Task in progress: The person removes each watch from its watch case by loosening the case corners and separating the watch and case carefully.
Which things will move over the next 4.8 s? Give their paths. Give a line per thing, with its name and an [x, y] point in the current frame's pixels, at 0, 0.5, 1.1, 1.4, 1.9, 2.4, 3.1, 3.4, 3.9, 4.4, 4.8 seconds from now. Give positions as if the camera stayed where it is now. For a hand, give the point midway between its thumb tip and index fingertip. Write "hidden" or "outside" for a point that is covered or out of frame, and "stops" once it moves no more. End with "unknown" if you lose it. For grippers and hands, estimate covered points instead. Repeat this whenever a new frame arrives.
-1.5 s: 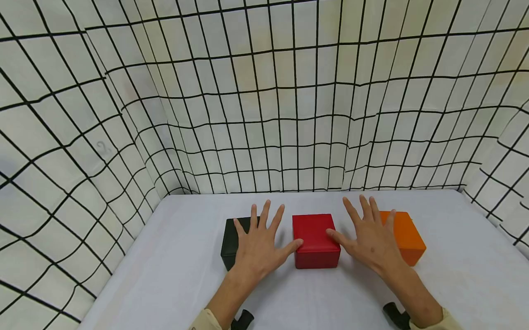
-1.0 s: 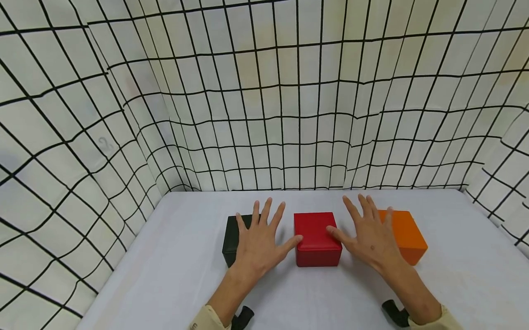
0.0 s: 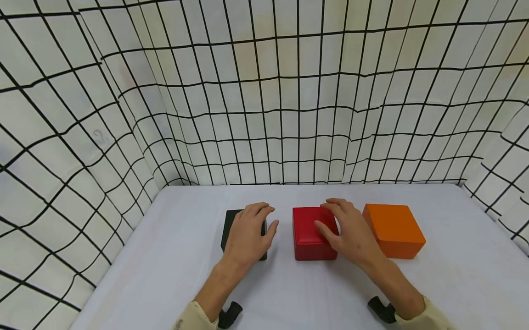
left hand: [265, 216] [255, 216] [245, 217] [241, 218] [238, 219] [230, 221] [227, 224] [228, 226] [225, 232] stops
right hand: [309, 215] [295, 218] [281, 217] [278, 216] [273, 217] [265, 218] [258, 221] [255, 222] [250, 225] [245, 228] [243, 231]

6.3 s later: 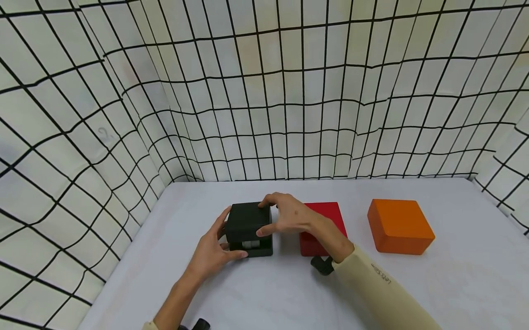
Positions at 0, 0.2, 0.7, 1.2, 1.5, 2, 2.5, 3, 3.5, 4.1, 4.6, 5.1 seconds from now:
right hand: [249, 220] [248, 218] [248, 213] [248, 208] [247, 204] [248, 197] [247, 194] [249, 189] [247, 192] [247, 192] [247, 186] [248, 183]

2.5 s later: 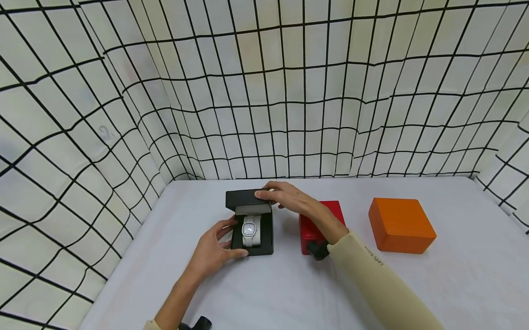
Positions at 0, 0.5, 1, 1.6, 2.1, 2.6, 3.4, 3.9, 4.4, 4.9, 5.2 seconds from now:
right hand: [248, 192] [250, 187] [248, 190] [248, 191] [248, 184] [249, 181] [251, 182] [256, 190] [251, 205] [245, 214] [244, 218]

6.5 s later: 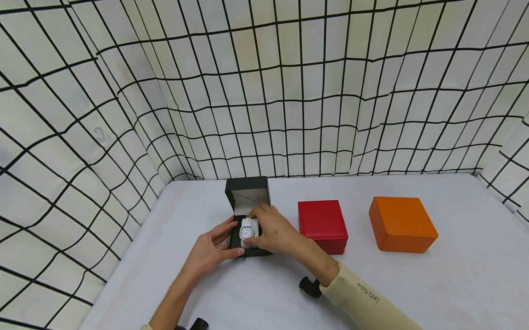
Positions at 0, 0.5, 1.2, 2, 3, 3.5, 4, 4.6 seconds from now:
white wristwatch: [246, 233] [246, 232] [245, 234] [249, 221] [248, 216] stops
white watch cushion: [254, 229] [253, 229] [252, 230] [255, 219] [254, 215] [253, 216] stops
right hand: [237, 229] [236, 227] [234, 230] [237, 218] [238, 213] [238, 215] stops

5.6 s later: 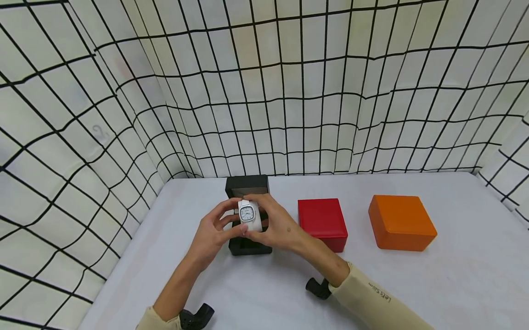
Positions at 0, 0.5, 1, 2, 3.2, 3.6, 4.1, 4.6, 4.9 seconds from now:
white wristwatch: [246, 214] [247, 214] [249, 212] [251, 214] [249, 211] [255, 208] [255, 211] [254, 214] [253, 219]
white watch cushion: [254, 218] [253, 218] [247, 219] [243, 219] [240, 220] [238, 219] [236, 217] stops
left hand: [235, 213] [234, 213] [233, 213] [229, 215] [225, 213] [223, 211] stops
right hand: [235, 215] [237, 215] [238, 214] [240, 214] [237, 208] [241, 203] [244, 206] [244, 210] [243, 210]

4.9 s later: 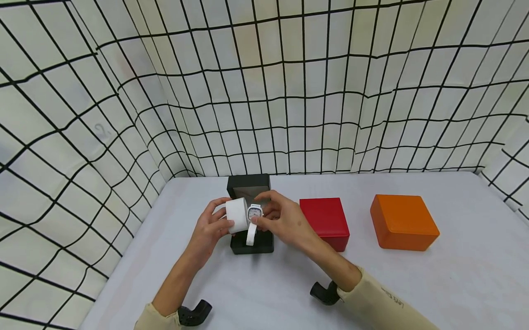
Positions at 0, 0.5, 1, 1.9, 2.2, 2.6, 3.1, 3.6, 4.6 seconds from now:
white wristwatch: [255, 218] [252, 226] [249, 236] [246, 251] [246, 254] [246, 259] [246, 266] [246, 271] [249, 278]
right hand: [244, 210] [242, 220] [240, 229] [237, 245] [237, 248] [237, 252] [236, 259] [236, 264] [241, 271]

